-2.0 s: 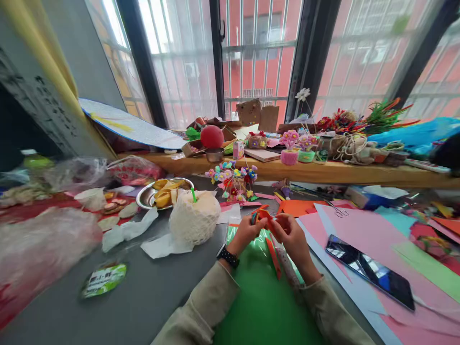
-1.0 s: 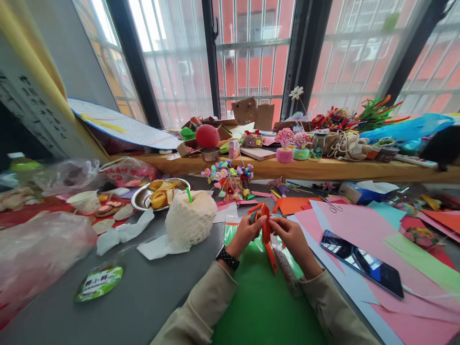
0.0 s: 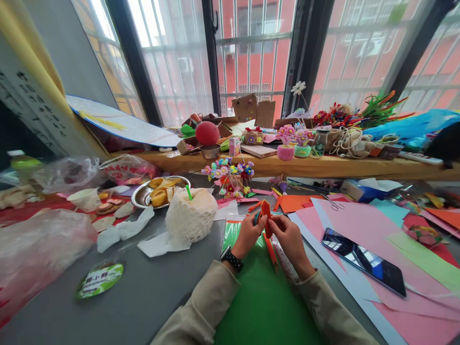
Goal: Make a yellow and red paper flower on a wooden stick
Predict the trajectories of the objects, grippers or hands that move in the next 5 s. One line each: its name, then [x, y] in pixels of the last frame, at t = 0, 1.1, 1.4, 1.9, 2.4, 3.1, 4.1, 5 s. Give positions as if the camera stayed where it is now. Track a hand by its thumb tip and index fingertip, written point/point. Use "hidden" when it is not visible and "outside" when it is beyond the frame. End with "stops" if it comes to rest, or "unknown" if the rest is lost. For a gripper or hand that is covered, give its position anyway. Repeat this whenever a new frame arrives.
bundle of colored paper strips: [261, 219] [236, 209] [233, 209] [247, 211] [253, 217] [253, 214] [253, 215] hidden
folded pink paper strip: hidden hidden [251, 204] [263, 201] [260, 210] [258, 208] [254, 208] hidden
left hand: [267, 217]/[264, 226] [239, 203]/[239, 215] [236, 202]/[236, 215] [251, 208]/[251, 218] [260, 213]/[257, 222] [263, 211]/[262, 221] [259, 211]/[258, 217] unknown
right hand: [270, 219]/[268, 222] [258, 200]/[257, 198] [252, 200]/[250, 201] [268, 210]/[267, 213] [264, 217]/[266, 222] [264, 215]/[265, 221] [263, 217]/[260, 221] [240, 205]/[236, 198]

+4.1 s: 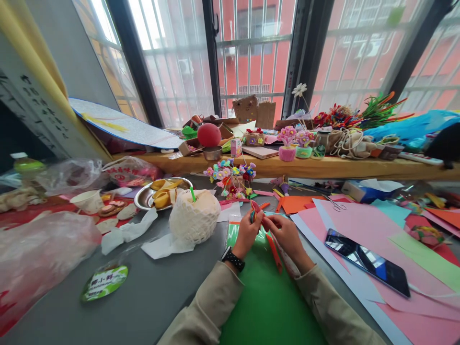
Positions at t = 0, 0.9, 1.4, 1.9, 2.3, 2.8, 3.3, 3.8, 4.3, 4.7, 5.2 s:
bundle of colored paper strips: [256, 217] hidden hidden [236, 216] [237, 219] [233, 220] [235, 217] [241, 215] [254, 214] stops
folded light blue paper strip: hidden hidden hidden hidden hidden [250, 206] [247, 206] [261, 200] [262, 211] stops
right hand: [266, 218]/[263, 223] [243, 207]/[238, 200] [246, 207]/[243, 204] [250, 209]/[248, 207] [256, 203]/[254, 201] [262, 203]/[263, 204] [254, 209]/[251, 205] [266, 200]/[265, 203] [268, 215]/[267, 217] [272, 216]/[272, 217] [269, 220]/[270, 223]

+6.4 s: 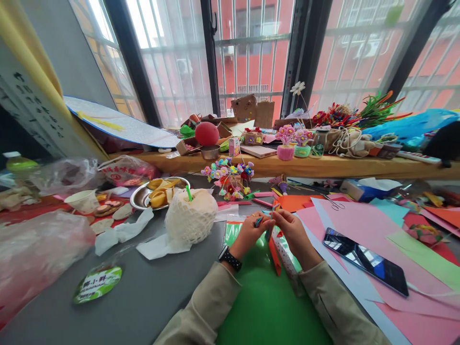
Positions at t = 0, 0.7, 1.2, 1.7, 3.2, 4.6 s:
left hand: [274, 221]/[266, 232] [274, 226]/[277, 224] [269, 217]/[271, 228] [261, 213]/[264, 210] [270, 219]/[274, 211] [269, 223]/[276, 210]
right hand: [273, 213]/[272, 217] [280, 212]/[280, 211] [282, 210]/[280, 204] [289, 205]/[286, 204] [271, 221]/[276, 226] [266, 218]/[265, 224]

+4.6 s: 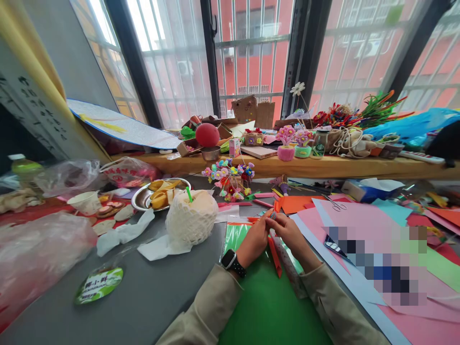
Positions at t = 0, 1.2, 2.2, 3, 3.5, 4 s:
bundle of colored paper strips: [272, 222] [273, 228] [279, 220] [271, 228] [273, 222] [272, 233]
left hand: [271, 224]/[277, 211] [278, 228]/[283, 221] [278, 226]/[282, 237] [282, 238]/[272, 240] [283, 235]/[274, 239] [283, 235]/[279, 244]
right hand: [267, 219]/[266, 225] [272, 218]/[272, 226] [277, 216]/[276, 222] [265, 223]/[268, 232] [267, 226]/[266, 230] [267, 225]/[264, 231]

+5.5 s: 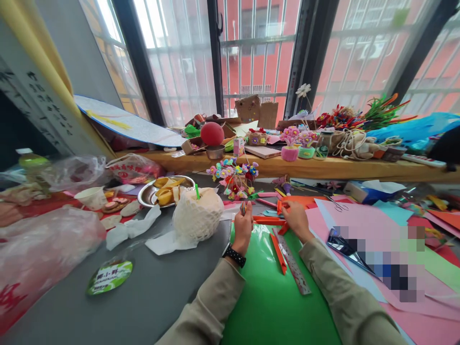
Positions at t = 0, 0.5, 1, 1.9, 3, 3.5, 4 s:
bundle of colored paper strips: hidden hidden [247, 211] [244, 209] [244, 210] [261, 216] [264, 219]
folded yellow paper strip: [280, 193] [278, 192] [276, 183] [250, 202] [254, 209] [272, 210] hidden
folded orange paper strip: [278, 252] [278, 252] [278, 252] [278, 252] [272, 248] [276, 220] [276, 219]
right hand: [283, 207]/[280, 204] [279, 198]/[279, 201] [279, 191]/[276, 188] [269, 231]/[255, 218] [273, 240]/[275, 244] [277, 216]/[279, 221] [278, 215]/[280, 217]

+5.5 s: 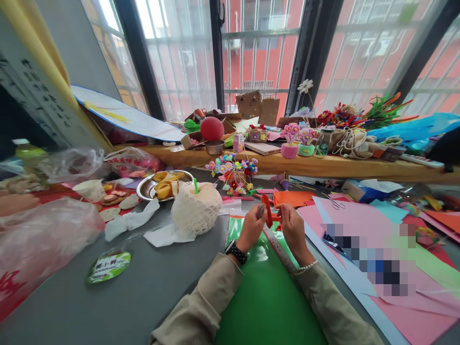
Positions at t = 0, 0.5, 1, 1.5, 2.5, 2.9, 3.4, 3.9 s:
bundle of colored paper strips: [262, 211] [241, 205] [236, 204] [243, 206] [253, 207] [253, 208] [257, 209] [262, 213]
folded orange paper strip: [267, 209] [247, 203] [243, 202] [250, 206] [257, 202] hidden hidden hidden
folded pink paper strip: hidden hidden hidden [268, 194] [264, 208] [260, 210] [264, 208] [269, 211]
left hand: [266, 211]/[266, 216] [246, 202]/[246, 207] [243, 201]/[241, 210] [250, 204]/[249, 211] [262, 205]/[257, 215] [260, 206]/[256, 216] [264, 208]/[260, 218] [269, 212]/[266, 222]
right hand: [283, 207]/[275, 210] [249, 201]/[247, 199] [247, 204]/[246, 205] [271, 199]/[269, 198] [264, 215]/[269, 217] [264, 216]/[266, 218] [265, 216]/[268, 218] [272, 209]/[270, 209]

